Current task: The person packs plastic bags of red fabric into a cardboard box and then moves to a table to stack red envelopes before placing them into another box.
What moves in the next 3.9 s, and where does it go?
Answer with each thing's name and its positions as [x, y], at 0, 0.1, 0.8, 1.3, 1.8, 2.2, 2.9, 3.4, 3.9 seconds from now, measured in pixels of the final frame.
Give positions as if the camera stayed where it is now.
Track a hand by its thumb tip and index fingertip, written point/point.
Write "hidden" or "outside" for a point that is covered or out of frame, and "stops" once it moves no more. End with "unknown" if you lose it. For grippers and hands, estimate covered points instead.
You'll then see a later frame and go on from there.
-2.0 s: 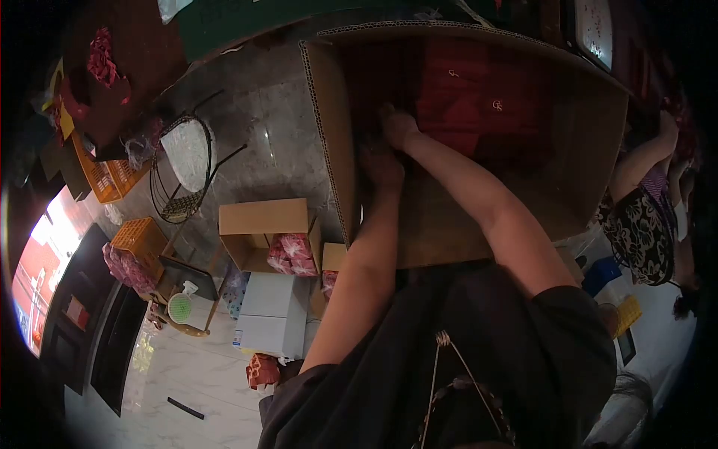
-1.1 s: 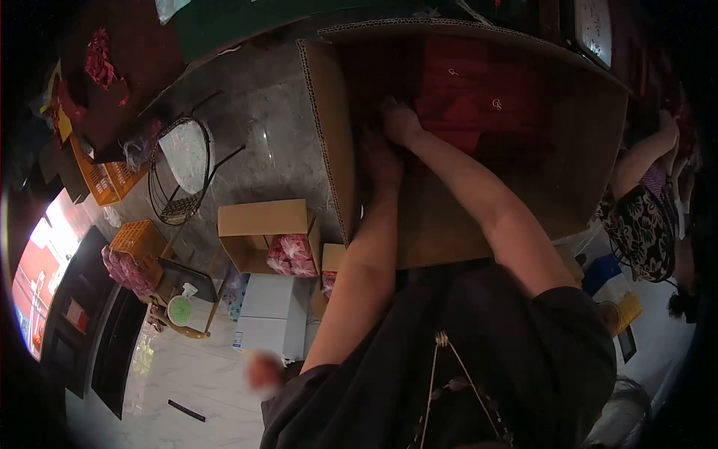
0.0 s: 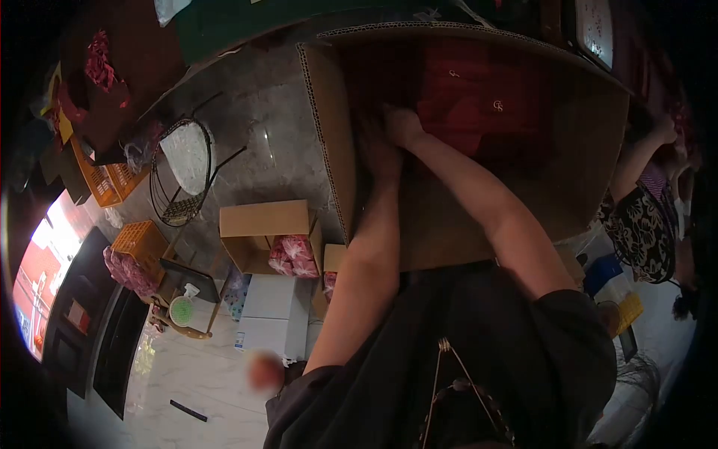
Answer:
right hand: [387, 126]/[382, 105] [387, 121]/[383, 100] [386, 117]/[382, 98] [384, 116]/[385, 92] [383, 122]/[387, 112] [376, 117]/[376, 94] [384, 115]/[381, 89] [382, 112]/[372, 85] [381, 102]/[373, 79]

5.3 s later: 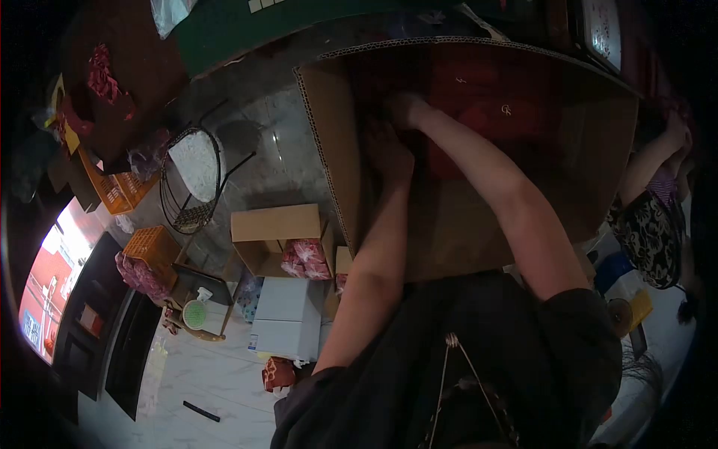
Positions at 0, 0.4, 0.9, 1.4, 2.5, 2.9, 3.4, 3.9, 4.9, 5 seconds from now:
left hand: [396, 145]/[381, 119] [396, 145]/[381, 122] [395, 129]/[373, 110] [400, 144]/[384, 119] [401, 137]/[381, 118] [397, 135]/[379, 113] [400, 133]/[380, 115] [397, 132]/[382, 117] [386, 163]/[390, 158] [391, 167]/[396, 160]
right hand: [391, 121]/[390, 115] [382, 114]/[377, 97] [391, 111]/[392, 105] [377, 85]/[377, 85] [390, 106]/[388, 97] [389, 103]/[385, 96] [387, 93]/[388, 88] [390, 100]/[387, 94] [401, 179]/[384, 133] [399, 174]/[385, 137]

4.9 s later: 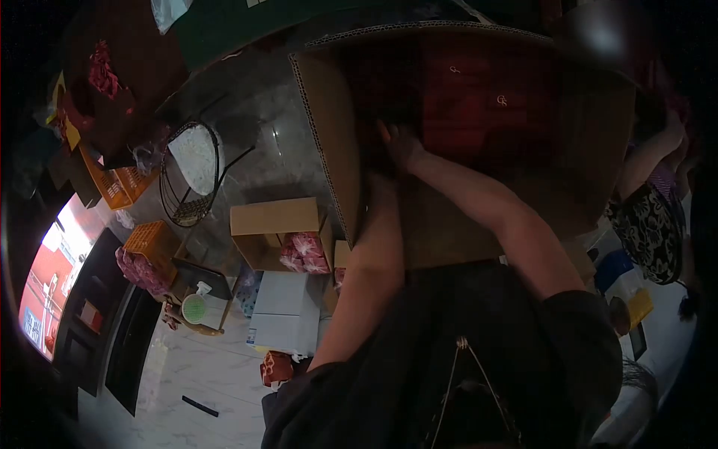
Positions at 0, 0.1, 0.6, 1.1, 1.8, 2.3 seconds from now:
stack of red envelopes with gold logo: [379, 150] [379, 152] [379, 146] [385, 142] [453, 167] [346, 219]
left hand: [383, 155]/[387, 150] [387, 159]/[392, 152] [360, 154]/[362, 145] [358, 162]/[360, 163] [301, 280]/[335, 246] [250, 312]/[182, 238]
right hand: [396, 169]/[379, 124] [395, 165]/[381, 127] [390, 151]/[384, 124] [406, 154]/[397, 123] [483, 190]/[471, 122] [390, 282]/[377, 205]

